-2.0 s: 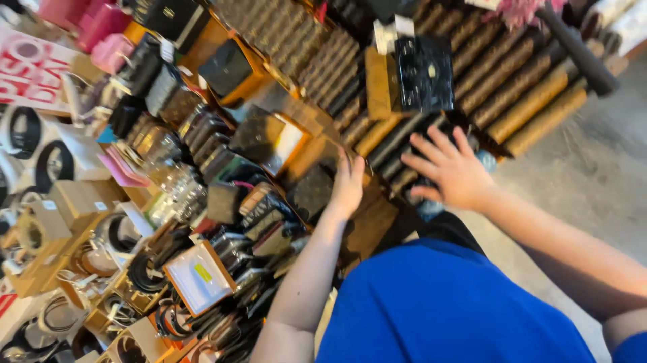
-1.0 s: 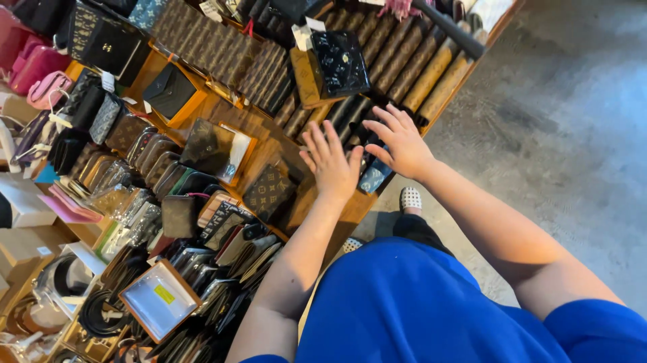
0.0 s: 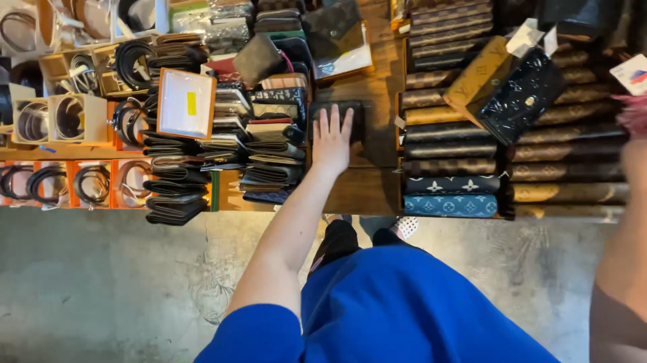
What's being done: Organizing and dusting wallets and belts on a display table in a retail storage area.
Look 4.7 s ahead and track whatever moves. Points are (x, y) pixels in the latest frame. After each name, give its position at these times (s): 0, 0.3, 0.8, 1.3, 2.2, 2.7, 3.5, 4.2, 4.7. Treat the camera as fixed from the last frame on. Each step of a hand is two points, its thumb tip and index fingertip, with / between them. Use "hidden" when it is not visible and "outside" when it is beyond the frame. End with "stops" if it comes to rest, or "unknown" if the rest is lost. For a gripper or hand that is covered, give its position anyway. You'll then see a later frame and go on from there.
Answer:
pink fluffy duster: (635, 116) (613, 56) (344, 167) (354, 163) (418, 141) (357, 93) (368, 177) (587, 193) hidden
brown monogram snap wallet: (337, 121) (331, 120) (253, 111) (167, 94) (179, 107) stops
tan and brown flap wallet: (334, 30) (334, 30) (334, 30) (334, 30) (344, 52) (210, 65) (281, 171) (343, 119) (383, 159)
left hand: (344, 149)/(351, 110) (334, 144)/(338, 98) (259, 116)/(254, 102) (164, 87)/(156, 82) (338, 56)/(335, 40) (191, 63)/(182, 48) (284, 159)/(289, 147) (332, 113)/(321, 112) (366, 165)/(369, 143)
right hand: (630, 119)/(632, 114) (617, 221)/(612, 208) (376, 228)/(388, 225) (383, 228)/(392, 228) (413, 242)/(411, 237) (369, 181)/(376, 171) (402, 256)/(409, 243) (600, 126)/(590, 131) (393, 169)/(381, 131)

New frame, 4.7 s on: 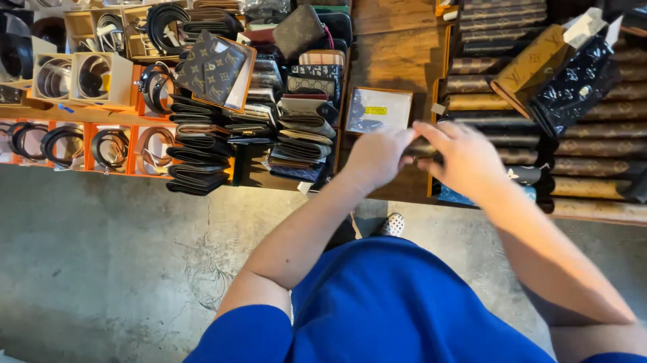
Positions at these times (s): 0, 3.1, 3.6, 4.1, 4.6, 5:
brown monogram snap wallet: (213, 69) (213, 69) (213, 69) (201, 64) (252, 84) (371, 112)
tan and brown flap wallet: (423, 149) (502, 131) (493, 146) (492, 143) (430, 131) (477, 154)
shallow orange box with white lining: (379, 111) (388, 160) (391, 170) stops
left hand: (406, 154)/(411, 131) (383, 187)/(391, 180) (368, 157)/(372, 136) (209, 77)/(158, 32) (259, 101)/(259, 87) (370, 123)/(371, 115)
right hand: (436, 161)/(430, 118) outside (469, 161)/(515, 114) (488, 145)/(496, 115) (424, 130)/(431, 105) (482, 151)/(487, 137)

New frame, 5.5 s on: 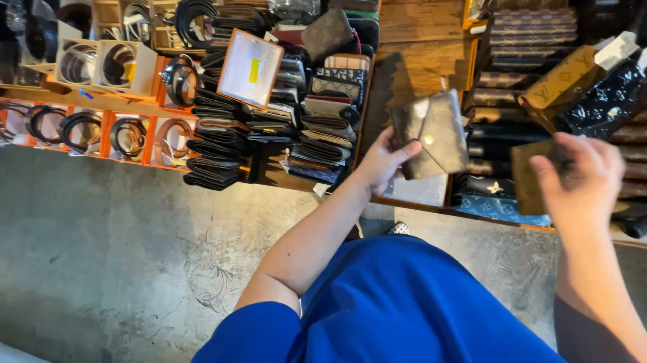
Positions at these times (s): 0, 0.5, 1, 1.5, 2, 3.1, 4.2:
brown monogram snap wallet: (430, 135) (415, 160) (389, 148) (408, 139) (464, 107) (557, 105) (409, 200)
tan and brown flap wallet: (546, 176) (565, 175) stops
shallow orange box with white lining: (420, 189) (420, 189) (420, 189) (420, 189) (420, 189) (420, 189) (421, 173)
brown monogram wallet: hidden hidden hidden hidden hidden (607, 68) (413, 184)
left hand: (417, 148)/(412, 128) (364, 125)/(361, 108) (384, 153)/(407, 109) (410, 133)/(408, 110) (447, 98)/(437, 86) (528, 83)/(535, 74) (405, 152)/(411, 147)
right hand: (540, 164)/(561, 140) (419, 168)/(424, 156) (380, 185)/(407, 167) (453, 134)/(462, 125) outside outside (425, 210)/(424, 166)

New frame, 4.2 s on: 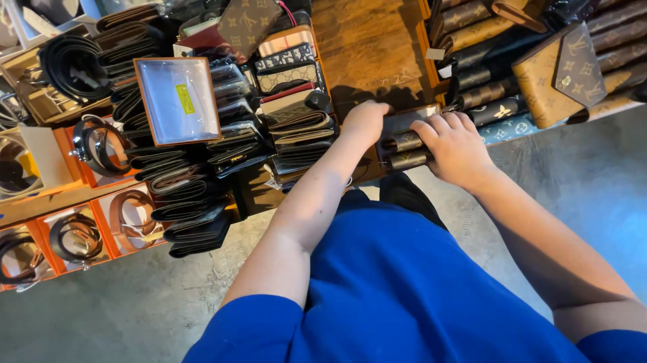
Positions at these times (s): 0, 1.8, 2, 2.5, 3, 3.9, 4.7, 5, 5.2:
brown monogram snap wallet: (409, 159) (425, 161) stops
brown monogram wallet: (406, 141) (425, 143) stops
black embossed snap wallet: outside outside outside outside hidden hidden outside (508, 14) (429, 84)
left hand: (386, 112)/(388, 104) (459, 139)/(427, 118) (448, 128)/(423, 120) (447, 128)/(424, 123) (425, 175)/(417, 128) (426, 130)/(413, 128) (421, 132)/(417, 119) (431, 110)/(423, 93) (412, 103)/(402, 86)
right hand: (431, 164)/(417, 123) outside outside outside outside outside outside (517, 56)/(524, 9) (458, 106)/(458, 66)

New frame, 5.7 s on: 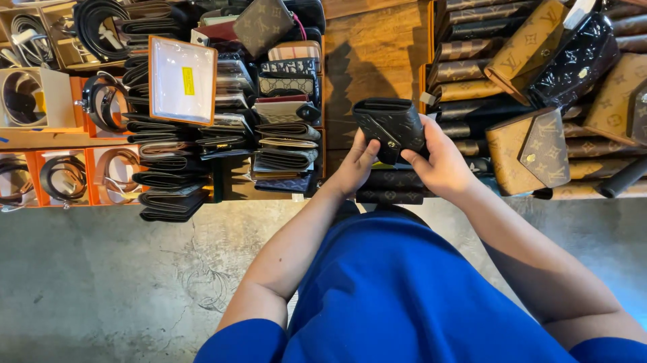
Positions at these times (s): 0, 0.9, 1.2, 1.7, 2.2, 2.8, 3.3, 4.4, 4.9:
black embossed snap wallet: (389, 128) (408, 127) (399, 131) (407, 125) (396, 129) (403, 137) (410, 139) (380, 120) (382, 116)
left hand: (378, 142)/(373, 116) (411, 163)/(374, 110) (394, 143)/(367, 109) (396, 146)/(378, 110) (384, 138)/(378, 115) (402, 150)/(388, 124) (413, 168)/(384, 111) (381, 136)/(360, 100) (378, 118)/(386, 104)
right hand: (403, 153)/(405, 117) (402, 137)/(416, 124) (403, 144)/(413, 115) (404, 139)/(421, 107) (401, 150)/(414, 112) (395, 153)/(412, 130) (405, 154)/(431, 118) (390, 131)/(386, 85) (415, 118)/(407, 98)

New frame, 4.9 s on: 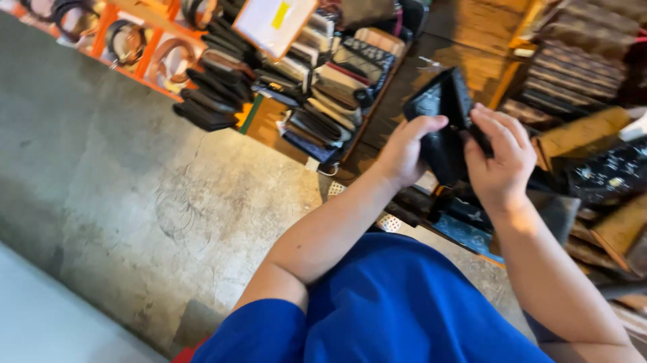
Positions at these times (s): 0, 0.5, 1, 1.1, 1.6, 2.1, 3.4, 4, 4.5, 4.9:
shallow orange box with white lining: (275, 17) (275, 17) (275, 17) (275, 17) (275, 17) (275, 17) (268, 3) (358, 7) (448, 89) (439, 88)
black embossed snap wallet: (443, 121) (461, 133) (460, 134) (460, 138) (479, 154) (409, 148) (407, 141) (407, 141) (407, 141) (419, 141)
left hand: (436, 122)/(449, 115) (470, 112)/(459, 105) (476, 123)/(457, 93) (478, 137)/(466, 105) (478, 173)/(470, 125) (364, 202)/(384, 170) (298, 19)/outside outside (441, 106)/(454, 88) (406, 161)/(418, 127)
right hand: (471, 138)/(476, 114) (485, 140)/(482, 128) (484, 147)/(481, 137) (478, 150)/(485, 139) (464, 178)/(490, 135) (416, 163)/(425, 129) (373, 206)/(399, 154) (383, 204)/(398, 161) (399, 225)/(409, 178) (400, 225)/(412, 178)

